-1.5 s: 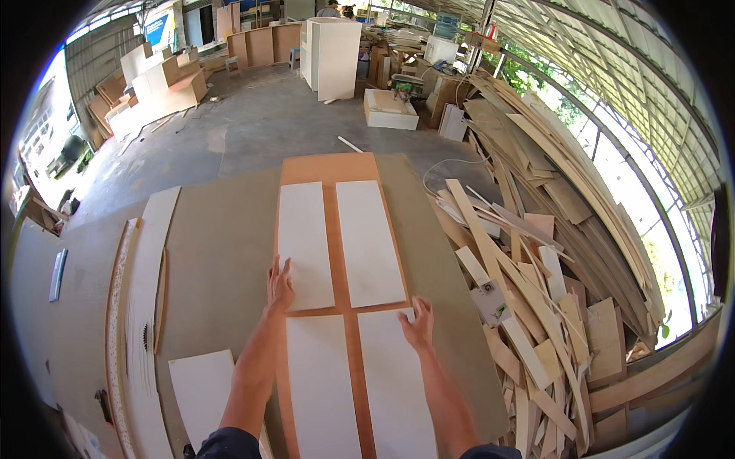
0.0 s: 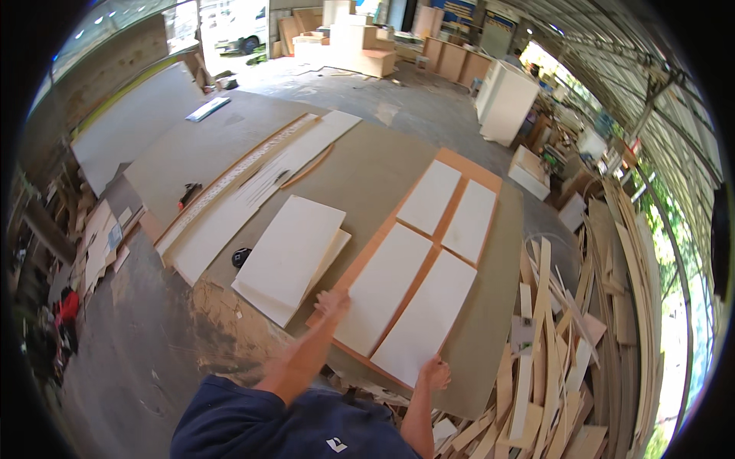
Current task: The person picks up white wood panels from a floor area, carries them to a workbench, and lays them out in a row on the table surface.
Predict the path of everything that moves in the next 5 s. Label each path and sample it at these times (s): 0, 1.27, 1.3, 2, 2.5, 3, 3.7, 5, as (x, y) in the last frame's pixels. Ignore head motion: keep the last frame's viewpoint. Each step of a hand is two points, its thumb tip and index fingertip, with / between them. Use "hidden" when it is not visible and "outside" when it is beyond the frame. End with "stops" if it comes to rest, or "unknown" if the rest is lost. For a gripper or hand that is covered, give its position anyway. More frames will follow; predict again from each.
long orange-brown board: (436, 246) (433, 247) (438, 248) (454, 251) (459, 255) (452, 263) (458, 283) (421, 271)
narrow white wood panel: (382, 287) (411, 310) (415, 315) (430, 308) (420, 311) (415, 321) (418, 347) (424, 352)
narrow white wood panel: (427, 318) (456, 316) (460, 318) (475, 322) (462, 327) (457, 337) (462, 368) (459, 368)
stack of wide white panels: (292, 257) (292, 257) (292, 257) (292, 257) (292, 257) (292, 257) (292, 257) (310, 259)
left hand: (347, 293)/(333, 296) (370, 326)/(359, 325) (376, 331)/(365, 328) (387, 347)/(363, 341) (369, 334)/(351, 327) (372, 344)/(362, 345) (366, 385)/(365, 380) (270, 289)/(258, 285)
right hand: (437, 359)/(438, 365) (469, 371)/(472, 374) (471, 373)/(476, 375) (473, 371)/(477, 378) (478, 371)/(471, 383) (471, 381)/(465, 393) (467, 423)/(460, 435) (314, 303)/(332, 314)

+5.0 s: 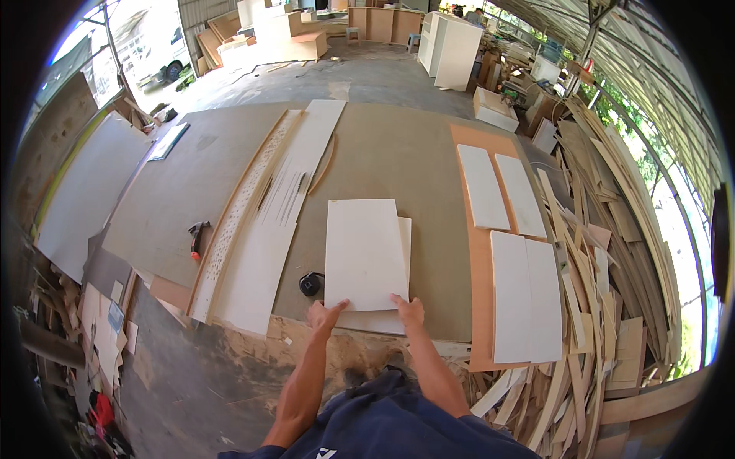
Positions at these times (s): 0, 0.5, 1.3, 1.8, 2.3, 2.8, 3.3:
stack of wide white panels: (365, 257) (419, 268) (427, 276) (466, 251) (266, 255) (154, 241) (135, 223)
black tape measure: (310, 283) (310, 283) (336, 284) (226, 325) (207, 409) (179, 414) (123, 373)
left hand: (345, 303)/(325, 305) (399, 320)/(375, 305) (351, 291)/(342, 273) (238, 317)/(231, 319) (213, 397)/(218, 401) (189, 411)/(196, 414) (136, 379)/(141, 380)
right hand: (394, 297)/(410, 301) (448, 317)/(450, 308) (462, 304)/(462, 297) (506, 302)/(509, 292) (308, 289)/(313, 278) (172, 246)/(175, 246) (146, 230)/(151, 233)

